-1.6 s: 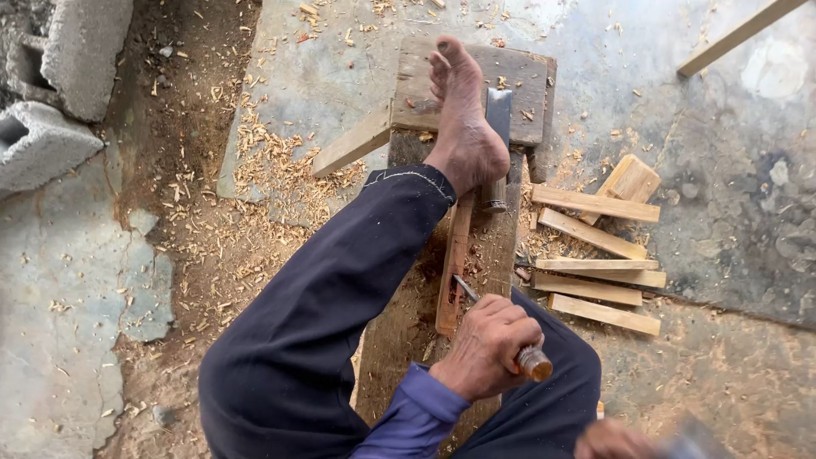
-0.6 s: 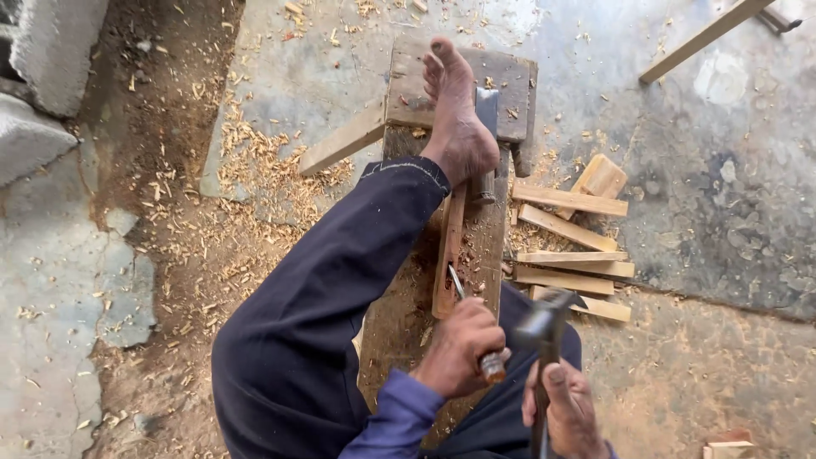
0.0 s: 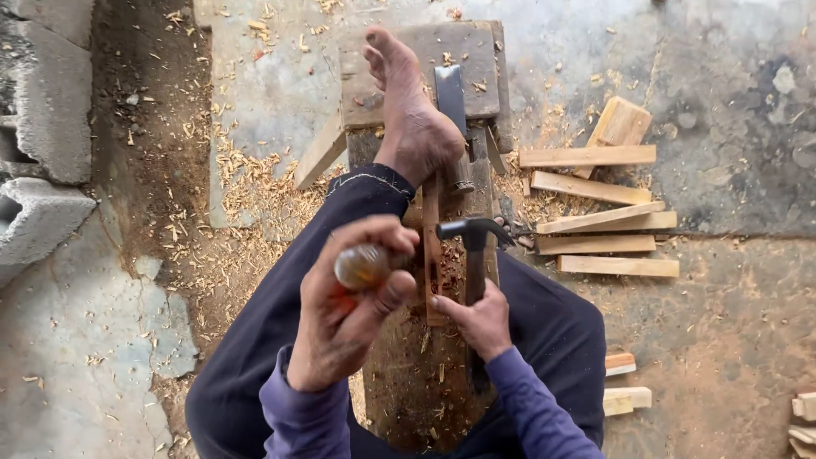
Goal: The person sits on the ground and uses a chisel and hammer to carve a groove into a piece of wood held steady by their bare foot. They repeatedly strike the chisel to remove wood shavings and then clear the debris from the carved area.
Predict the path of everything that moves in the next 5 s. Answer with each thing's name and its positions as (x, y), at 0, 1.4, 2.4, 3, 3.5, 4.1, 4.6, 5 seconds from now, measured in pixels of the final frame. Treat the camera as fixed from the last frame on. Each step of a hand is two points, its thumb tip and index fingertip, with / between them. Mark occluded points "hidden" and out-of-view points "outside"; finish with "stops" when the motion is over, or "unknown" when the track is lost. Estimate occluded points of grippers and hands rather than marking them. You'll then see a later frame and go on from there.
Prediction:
narrow chisel with orange handle: (362, 274) (440, 241) hidden (464, 230) (473, 232) (469, 232) (468, 245) (467, 256)
claw hammer: (476, 274) (548, 301) (510, 320) (624, 319) (626, 317) (607, 300) (527, 270) (567, 256)
reddish wood strip with carved groove: (432, 249) (437, 205) stops
left hand: (413, 289)/(396, 249) (484, 239)/(462, 232) (472, 291)/(469, 260) (509, 244)/(480, 242) (513, 242)/(490, 238) (508, 239)/(484, 238) (498, 263)/(486, 252) (499, 267)/(493, 251)
right hand: (438, 296)/(456, 289) (527, 308)/(529, 320) (516, 376)/(522, 360) (630, 354)/(595, 352) (634, 344)/(597, 347) (610, 332)/(583, 338) (535, 297)/(521, 298) (580, 296)/(563, 305)

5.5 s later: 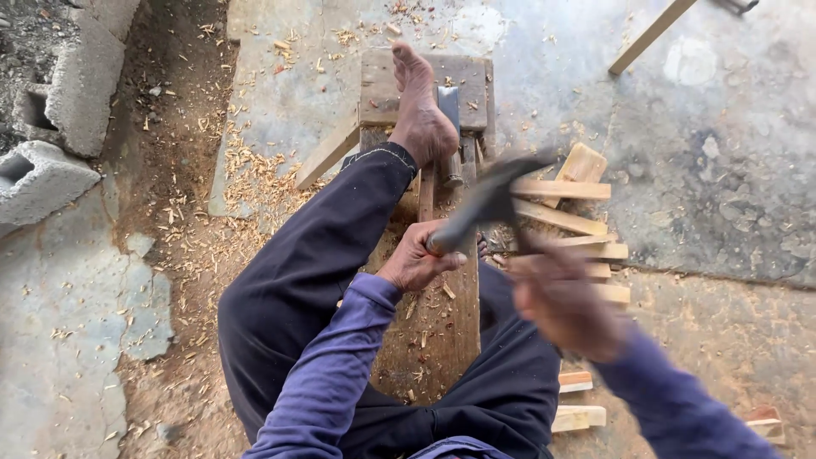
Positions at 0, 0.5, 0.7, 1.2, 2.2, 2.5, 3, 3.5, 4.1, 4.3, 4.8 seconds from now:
narrow chisel with orange handle: (436, 246) (430, 246) (428, 247) (449, 192) (396, 228) (391, 230) (388, 251) (384, 246) (407, 249) (415, 252) (423, 258)
claw hammer: (516, 229) (468, 258) (466, 233) (491, 309) (521, 349) (520, 350) (521, 348) (519, 348) (519, 331) (510, 265) (462, 247)
left hand: (466, 260)/(456, 245) (460, 256)/(450, 240) (452, 255)/(449, 242) (479, 195)/(463, 203) (426, 219)/(411, 231) (422, 221)/(409, 233) (402, 67)/(402, 80) (401, 56)/(400, 81) (401, 56)/(398, 76) (404, 49)/(403, 72) (439, 156)/(414, 148)
right hand: (529, 267)/(509, 251) (494, 262)/(486, 276) (475, 267)/(488, 286) (494, 317)/(482, 337) (522, 360)/(505, 371) (523, 363)/(506, 372) (526, 361)/(508, 372) (525, 360)/(507, 370) (532, 337)/(512, 356) (522, 288)/(518, 309) (473, 268)/(501, 274)

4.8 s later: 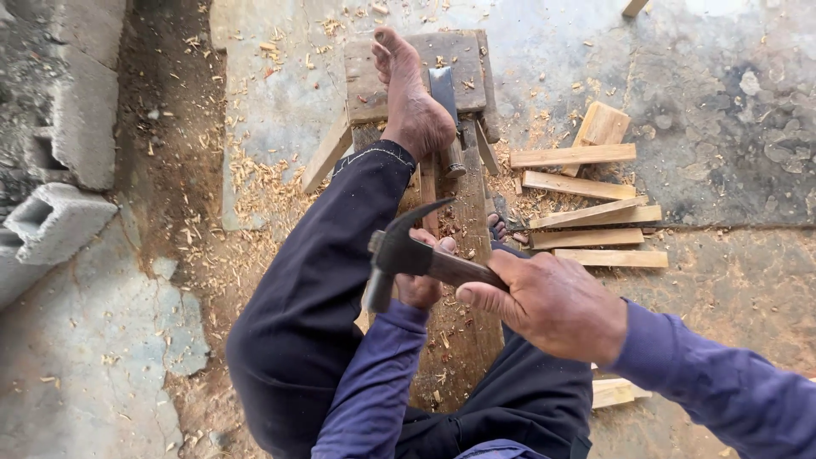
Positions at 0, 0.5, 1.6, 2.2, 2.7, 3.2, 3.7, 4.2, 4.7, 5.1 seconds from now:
narrow chisel with orange handle: (422, 264) (431, 268) (441, 242) (427, 168) (440, 169) (440, 170) (428, 176) (432, 209) (427, 190) (434, 187)
claw hammer: (449, 268) (465, 281) (569, 424) (538, 336) (550, 92) (535, 101) (473, 174) (544, 231) (554, 228) (548, 158)
left hand: (422, 156)/(397, 147) (378, 50)/(379, 75) (474, 256)/(461, 232) (457, 149)/(447, 154) (464, 157)/(452, 164) (461, 158)/(450, 167) (454, 159)/(449, 165) (469, 213)/(451, 224) (459, 180)/(449, 185) (465, 181)/(451, 187)
right hand: (461, 295)/(498, 291) (490, 320)/(503, 320) outside/(532, 446) (510, 366)/(522, 371) (522, 120)/(535, 121) (515, 122)/(517, 122) (480, 208)/(479, 191) (526, 265)/(533, 252) (538, 265)/(545, 252) (548, 176)/(553, 185)

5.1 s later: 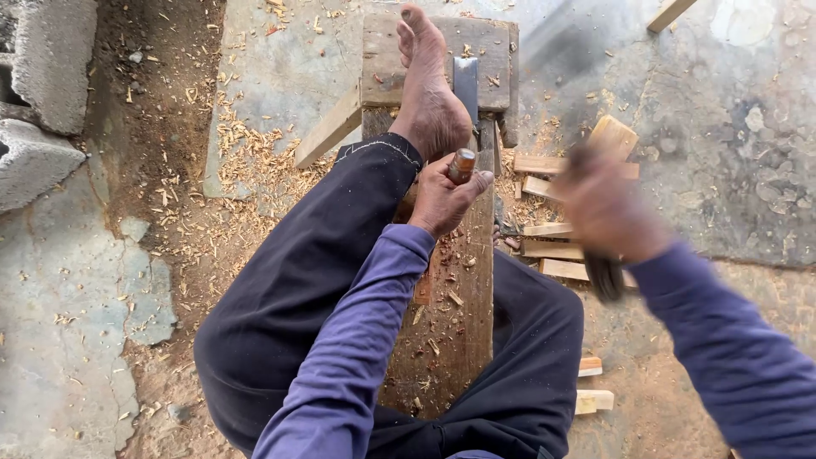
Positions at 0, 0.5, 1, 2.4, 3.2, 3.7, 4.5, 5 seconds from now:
narrow chisel with orange handle: (455, 179) (449, 185) (408, 336) (408, 256) (431, 268) (431, 259) (431, 246) (420, 245)
claw hammer: (584, 166) (503, 200) (562, 301) (531, 318) (532, 330) (487, 325) (539, 336) (539, 357)
left hand: (490, 177)/(473, 182) (477, 190)/(473, 188) (455, 358)/(437, 348) (446, 253)/(429, 256) (467, 272)/(447, 271) (475, 285)/(460, 276) (470, 258)/(445, 254) (476, 248)/(453, 253)
right hand: (581, 184)/(584, 195) (545, 198)/(546, 201) (531, 334)/(543, 328) (502, 337)/(507, 334) (505, 363)/(514, 344) (496, 366)/(490, 318) (536, 381)/(555, 314) (534, 393)/(555, 340)

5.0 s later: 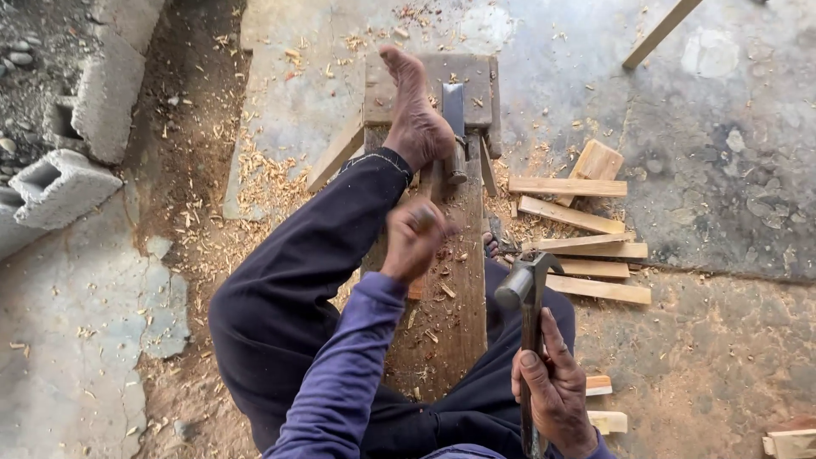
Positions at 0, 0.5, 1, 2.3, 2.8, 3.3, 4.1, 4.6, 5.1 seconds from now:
narrow chisel with orange handle: (420, 223) (433, 217) (498, 281) hidden hidden (441, 260) (384, 211) (391, 263) (445, 192)
claw hammer: (530, 325) (533, 322) (560, 331) (488, 283) (482, 276) (537, 347) (510, 343) (435, 369) (470, 380)
left hand: (467, 223)/(448, 231) (469, 215)/(447, 223) (532, 280)/(517, 280) (490, 257)/(473, 256) (466, 246)/(462, 233) (480, 273)/(453, 269) (424, 196)/(404, 215) (443, 245)/(418, 259) (478, 184)/(456, 198)
right hand: (527, 358)/(544, 310) (527, 357)/(547, 307) (555, 358)/(577, 312) (498, 322)/(497, 279) (489, 309)/(481, 261) (509, 362)/(514, 357) (492, 371)/(495, 369) (417, 325)/(406, 349) (478, 397)/(470, 413)

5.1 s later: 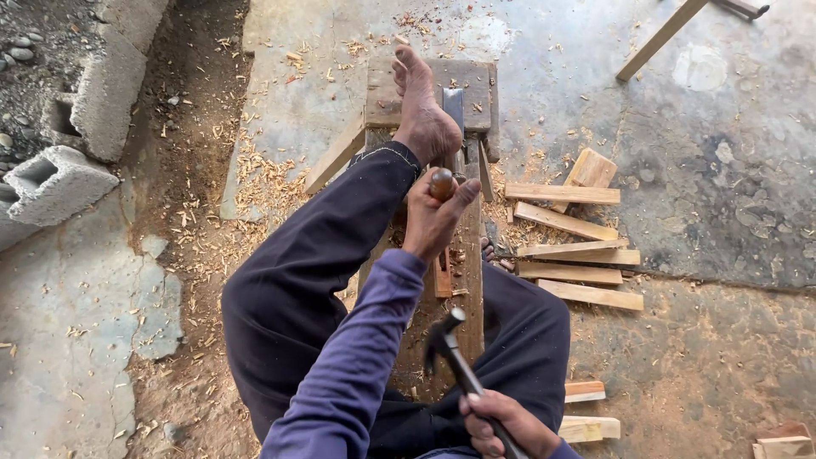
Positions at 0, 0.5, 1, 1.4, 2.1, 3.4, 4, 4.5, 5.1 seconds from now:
narrow chisel with orange handle: (441, 191) (449, 176) (447, 172) (446, 177) (449, 176) (464, 327) (468, 316) (436, 291) (434, 281)
claw hammer: (465, 379) (541, 305) (583, 160) (505, 169) (541, 161) (563, 413) (554, 389) (493, 377) (506, 300)
left hand: (474, 184)/(452, 197) (481, 164)/(466, 170) (473, 161)/(462, 166) (474, 165)/(464, 168) (472, 170)/(462, 173) (493, 363)/(489, 347) (500, 326)/(481, 318) (469, 299)/(450, 293) (465, 292)/(448, 283)
right hand: (474, 395)/(465, 412) (520, 323)/(525, 316) (560, 182)/(567, 177) (521, 180)/(528, 173) (517, 170)/(518, 167) (528, 423)/(539, 424) (539, 410)/(540, 405) (467, 391)/(478, 371) (463, 301)/(487, 293)

